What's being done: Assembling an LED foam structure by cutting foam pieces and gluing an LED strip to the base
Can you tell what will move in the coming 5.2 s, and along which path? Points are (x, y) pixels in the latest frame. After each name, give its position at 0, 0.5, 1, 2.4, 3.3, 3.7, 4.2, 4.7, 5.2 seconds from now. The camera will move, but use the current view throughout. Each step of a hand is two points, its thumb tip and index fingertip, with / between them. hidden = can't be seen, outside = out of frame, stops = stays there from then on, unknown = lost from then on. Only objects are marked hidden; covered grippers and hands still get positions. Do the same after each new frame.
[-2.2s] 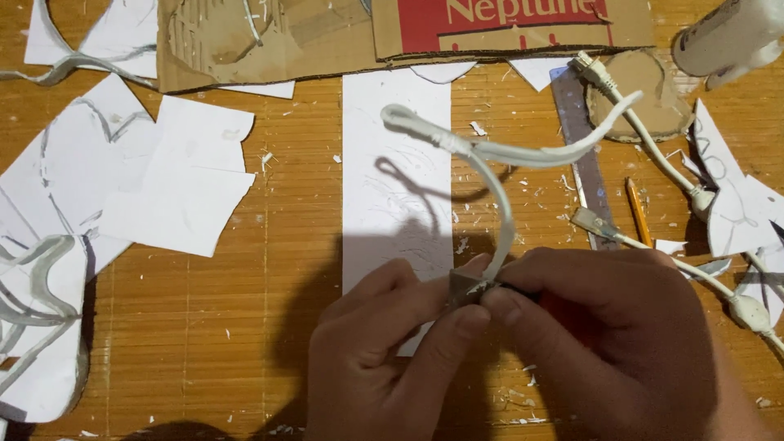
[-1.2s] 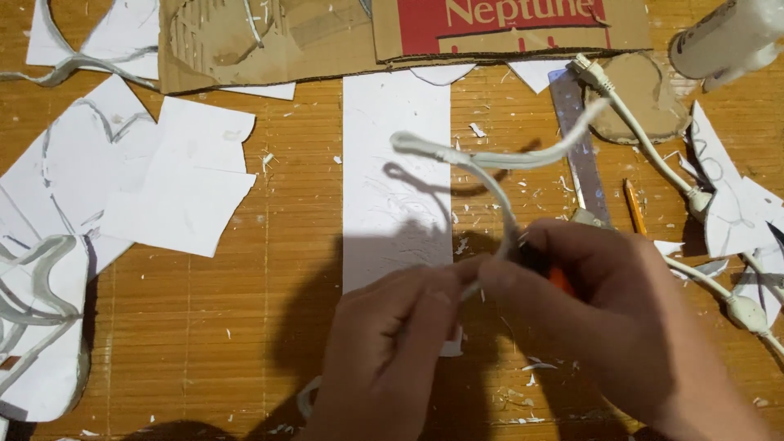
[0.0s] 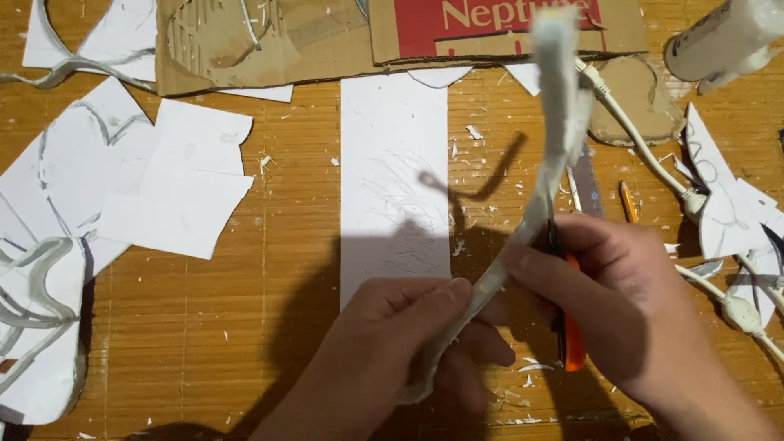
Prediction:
white LED strip: (545, 190) (543, 198) (530, 194) (524, 194) (510, 200) (516, 187) (527, 189) (534, 192) (531, 181)
orange utility knife: (570, 300) (571, 290) (551, 245) (521, 311) (469, 295) (477, 293) (484, 292) (490, 290) (491, 291)
left hand: (471, 285)/(500, 328) (457, 274)/(493, 333) (437, 274)/(470, 269) (445, 311)/(488, 247) (454, 293)/(496, 258) (463, 297)/(498, 241) (474, 301)/(507, 238) (466, 301)/(490, 241) (470, 306)/(486, 235)
right hand: (509, 257)/(511, 293) (510, 252)/(518, 288) (514, 246)/(537, 295) (469, 313)/(448, 342) (467, 306)/(447, 338) (456, 303)/(442, 341) (472, 302)/(470, 337) (469, 302)/(475, 334) (474, 305)/(484, 338)

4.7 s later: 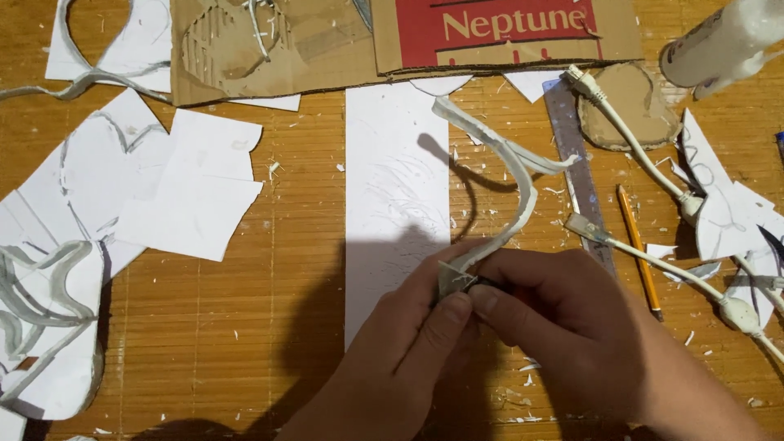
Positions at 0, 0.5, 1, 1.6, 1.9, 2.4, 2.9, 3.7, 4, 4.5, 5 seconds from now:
white LED strip: (527, 192) (524, 182) (522, 174) (519, 162) (518, 161) (513, 161) (515, 169) (500, 154) (499, 157) (504, 166) (498, 168)
left hand: (463, 294)/(487, 238) (467, 298)/(483, 233) (462, 293)/(480, 230) (455, 282)/(477, 223) (450, 277)/(478, 227) (446, 271)/(472, 226) (429, 286)/(461, 235) (431, 276)/(462, 230) (424, 273)/(457, 227) (424, 273)/(461, 232) (418, 267)/(454, 231)
right hand: (468, 297)/(475, 328) (473, 299)/(483, 331) (467, 296)/(451, 319) (465, 293)/(453, 319) (459, 287)/(468, 324) (456, 284)/(478, 321) (457, 288)/(451, 333) (453, 283)/(464, 321) (452, 280)/(460, 322) (454, 288)/(465, 333) (453, 284)/(472, 321)

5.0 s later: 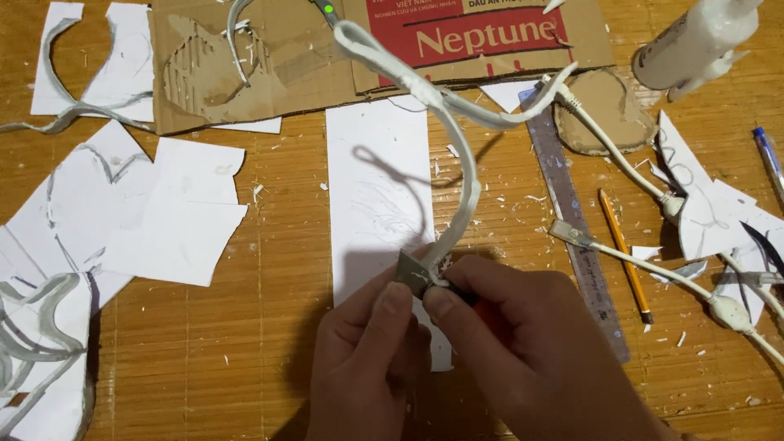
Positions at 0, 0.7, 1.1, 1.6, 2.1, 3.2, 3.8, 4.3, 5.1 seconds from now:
white LED strip: (472, 184) (474, 187) (472, 192) (473, 193) (479, 195) (468, 198) (504, 217) (485, 217) (485, 190)
orange utility knife: (472, 303) (470, 304) (471, 303) (459, 293) (447, 287) (520, 294) (556, 285) (507, 298) (456, 317)
left hand: (398, 287)/(434, 247) (403, 290)/(441, 247) (403, 284)/(442, 257) (408, 285)/(450, 273) (410, 289)/(442, 267) (397, 276)/(438, 248) (433, 282)/(476, 282) (401, 260)/(459, 254) (421, 284)/(458, 260)
right hand: (433, 302)/(454, 338) (434, 300)/(452, 344) (434, 301)/(441, 341) (437, 300)/(447, 342) (436, 300)/(458, 346) (465, 264)/(462, 221) (485, 284)/(482, 290) (447, 290)/(428, 307) (436, 288)/(435, 327)

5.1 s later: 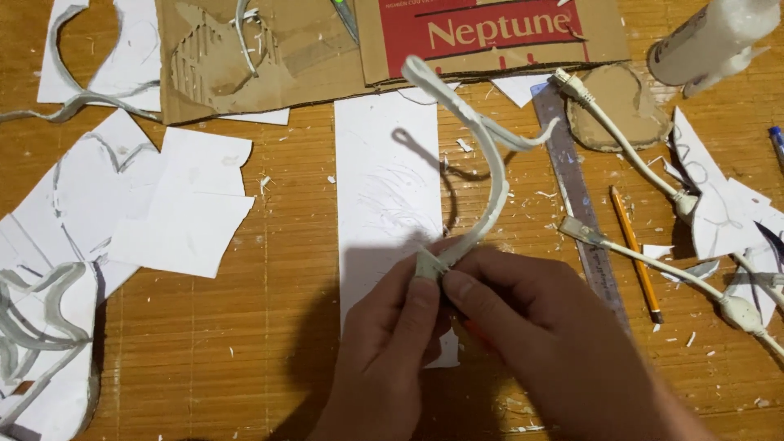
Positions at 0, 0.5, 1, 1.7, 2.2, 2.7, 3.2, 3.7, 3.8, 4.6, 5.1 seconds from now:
white LED strip: (499, 184) (498, 181) (499, 183) (502, 184) (502, 183) (497, 183) (498, 192) (455, 203) (463, 202) (522, 194) (503, 200)
orange utility knife: (466, 312) (443, 281) (434, 278) (433, 276) (434, 275) (435, 278) (523, 329) (563, 285) (555, 287) (547, 311) (553, 279)
left hand: (431, 278)/(469, 255) (422, 274)/(465, 253) (408, 269)/(451, 296) (406, 274)/(454, 247) (407, 269)/(457, 287) (407, 271)/(428, 324) (408, 263)/(431, 293) (414, 254)/(452, 251) (411, 254)/(455, 256) (462, 286)/(479, 311) (485, 318)/(466, 357)
right hand: (446, 283)/(444, 322) (444, 281)/(453, 321) (442, 286)/(459, 332) (441, 286)/(454, 330) (445, 286)/(450, 329) (447, 286)/(463, 327) (484, 244)/(480, 285) (500, 230)/(516, 178) (496, 240)/(485, 257) (482, 253)/(505, 285) (483, 247)/(496, 304)

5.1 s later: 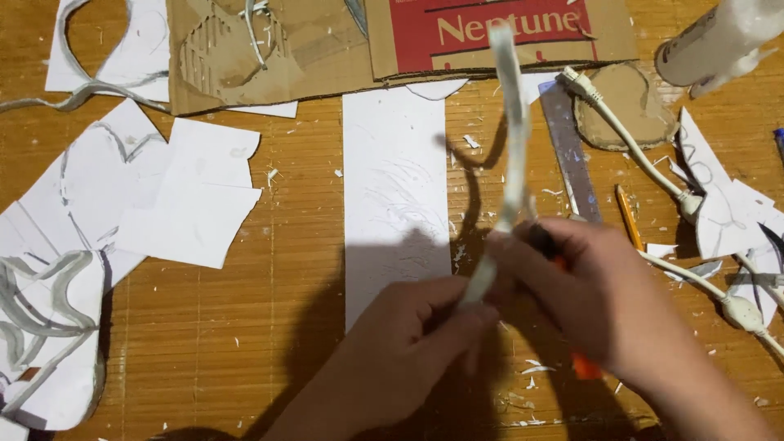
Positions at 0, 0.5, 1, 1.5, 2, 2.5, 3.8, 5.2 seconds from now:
white LED strip: (513, 196) (476, 205) (478, 197) (477, 197) (475, 195) (474, 191) (477, 209) (493, 169)
orange utility knife: (561, 276) (460, 310) (469, 296) (471, 294) (468, 293) (510, 330) (518, 335) (506, 317)
left hand: (495, 313)/(475, 350) (455, 324)/(455, 341) (465, 306)/(463, 338) (472, 306)/(468, 336) (467, 305)/(450, 341) (468, 305)/(460, 341) (464, 300)/(463, 325) (443, 273)/(479, 247)
right hand: (491, 243)/(503, 300) (461, 305)/(493, 344) (470, 295)/(507, 342) (470, 297)/(513, 342) (472, 294)/(505, 342) (474, 292)/(517, 346) (467, 283)/(491, 341) (467, 275)/(500, 326)

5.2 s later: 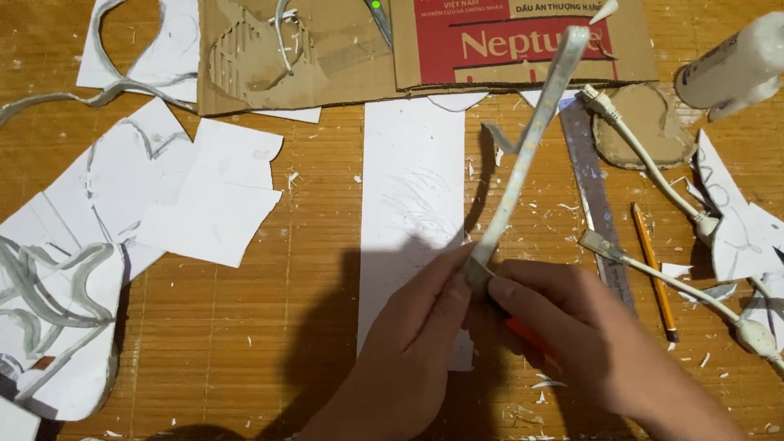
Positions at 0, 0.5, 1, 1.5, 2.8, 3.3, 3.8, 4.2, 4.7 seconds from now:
white LED strip: (517, 181) (511, 186) (515, 185) (520, 185) (300, 270) (259, 259) (281, 252) (301, 238) (260, 220)
orange utility knife: (521, 328) (521, 331) (540, 337) (535, 340) (581, 319) stops
long white rectangular foam board: (414, 229) (414, 229) (414, 229) (414, 229) (414, 229) (414, 229) (414, 229) (450, 267) (443, 249)
left hand: (464, 281)/(498, 257) (461, 292)/(496, 248) (489, 307)/(500, 246) (488, 300)/(516, 258) (122, 190)/(167, 158) outside unknown
right hand: (484, 284)/(516, 337) (485, 291)/(519, 343) (498, 290)/(531, 349) (497, 294)/(535, 348) unknown

